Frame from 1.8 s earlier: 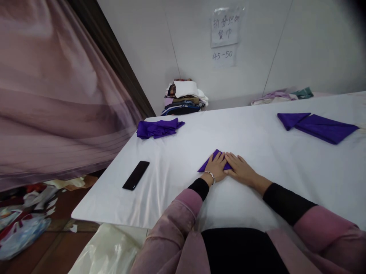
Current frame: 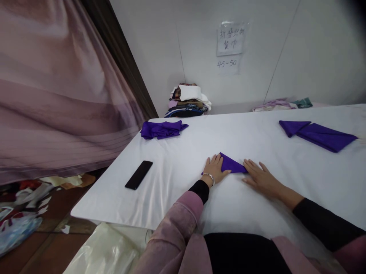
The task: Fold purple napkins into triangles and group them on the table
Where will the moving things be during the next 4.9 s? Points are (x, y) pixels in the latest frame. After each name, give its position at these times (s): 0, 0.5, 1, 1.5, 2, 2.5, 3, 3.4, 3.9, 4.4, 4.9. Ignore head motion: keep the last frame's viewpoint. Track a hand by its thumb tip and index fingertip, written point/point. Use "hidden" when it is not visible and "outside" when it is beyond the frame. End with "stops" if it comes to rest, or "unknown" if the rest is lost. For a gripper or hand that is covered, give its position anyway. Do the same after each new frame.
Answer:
left hand: (230, 170)/(223, 157) (225, 170)/(223, 156) (216, 171)/(211, 159) (205, 174)/(199, 162) (217, 176)/(209, 162) (206, 180)/(198, 167) (217, 182)/(210, 167) (206, 185)/(199, 173) (228, 168)/(219, 154) (233, 170)/(225, 156) (232, 173)/(225, 157)
right hand: (241, 179)/(239, 161) (213, 165)/(212, 152) (213, 165)/(212, 152) (212, 166)/(212, 153) (213, 166)/(212, 154) (213, 166)/(212, 154) (215, 164)/(212, 155) (215, 164)/(212, 155) (218, 166)/(212, 154) (225, 159)/(222, 144) (228, 172)/(225, 158)

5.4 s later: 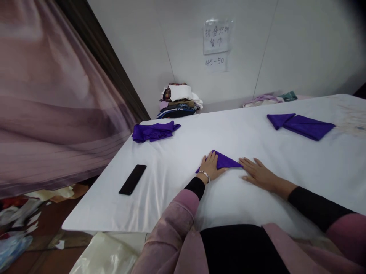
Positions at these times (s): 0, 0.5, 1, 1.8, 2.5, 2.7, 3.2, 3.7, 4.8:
purple cloth napkin: (221, 161) (221, 161) (222, 159) (264, 152) (297, 135) (298, 132) (297, 130) (302, 134) (301, 135)
left hand: (226, 167)/(218, 155) (220, 160)/(217, 155) (216, 158)/(211, 148) (231, 157)/(234, 151) (226, 172)/(230, 171) stops
right hand: (243, 178)/(237, 162) (247, 161)/(243, 159) (229, 161)/(227, 154) (242, 157)/(238, 157) (298, 147)/(286, 142) (300, 144)/(290, 139) (300, 142)/(288, 138) (310, 145)/(303, 141) (309, 147)/(310, 141)

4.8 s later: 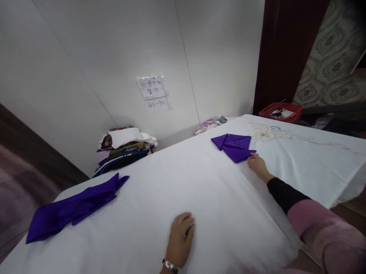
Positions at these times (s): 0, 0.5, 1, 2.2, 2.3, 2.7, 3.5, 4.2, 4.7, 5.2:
right hand: (247, 160)/(246, 155) (244, 155)/(246, 157) (247, 153)/(247, 156) (243, 169)/(243, 162) (249, 164)/(248, 158) (257, 154)/(253, 152) (253, 158)/(252, 159) (253, 157)/(250, 156) (260, 157)/(254, 153) (227, 177)/(220, 173)

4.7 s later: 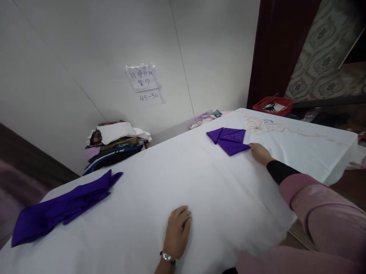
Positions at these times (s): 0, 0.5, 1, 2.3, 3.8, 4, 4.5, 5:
purple cloth napkin: (88, 191) (88, 191) (88, 191) (110, 179) (157, 217) (162, 216) (163, 217) (166, 218)
left hand: (189, 219)/(192, 214) (187, 218)/(191, 213) (145, 220)/(146, 215) (114, 186)/(117, 181) (159, 229)/(159, 215) (155, 225)/(156, 214) (171, 235)/(174, 230) (177, 235)/(180, 230)
right hand: (253, 149)/(248, 146) (222, 170)/(215, 167) (180, 226)/(171, 224) unknown

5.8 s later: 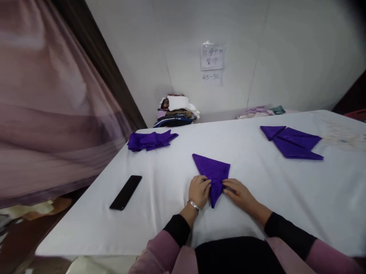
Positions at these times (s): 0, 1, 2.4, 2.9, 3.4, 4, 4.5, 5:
purple cloth napkin: (214, 173) (214, 174) (188, 177) (202, 194) (209, 155) (208, 167) (218, 179) (222, 186)
left hand: (209, 185)/(213, 182) (220, 183)/(220, 183) (152, 176)/(145, 170) (194, 177)/(201, 166) (151, 131)/(154, 127) (163, 189)/(166, 184) (154, 203)/(156, 194) (159, 189)/(161, 186)
right hand: (225, 189)/(221, 184) (230, 171)/(226, 167) unknown

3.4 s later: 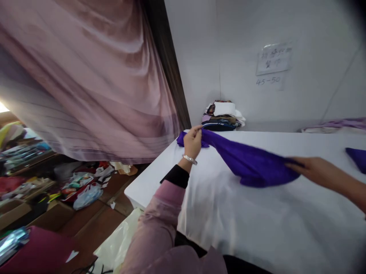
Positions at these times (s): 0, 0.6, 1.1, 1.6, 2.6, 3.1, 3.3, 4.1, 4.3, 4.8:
purple cloth napkin: (252, 163) (247, 176) (259, 193) (263, 201) (263, 194) (253, 190) (249, 193) (257, 200) stops
left hand: (201, 130)/(203, 127) (200, 180)/(203, 177) (192, 188)/(194, 182) (198, 179)/(199, 178) (213, 157)/(210, 154) (210, 167)/(208, 168) (207, 173)/(203, 176) (205, 168)/(205, 169) (205, 166)/(205, 167) (205, 165)/(205, 166)
right hand: (288, 160)/(287, 159) (333, 217)/(315, 207) unknown

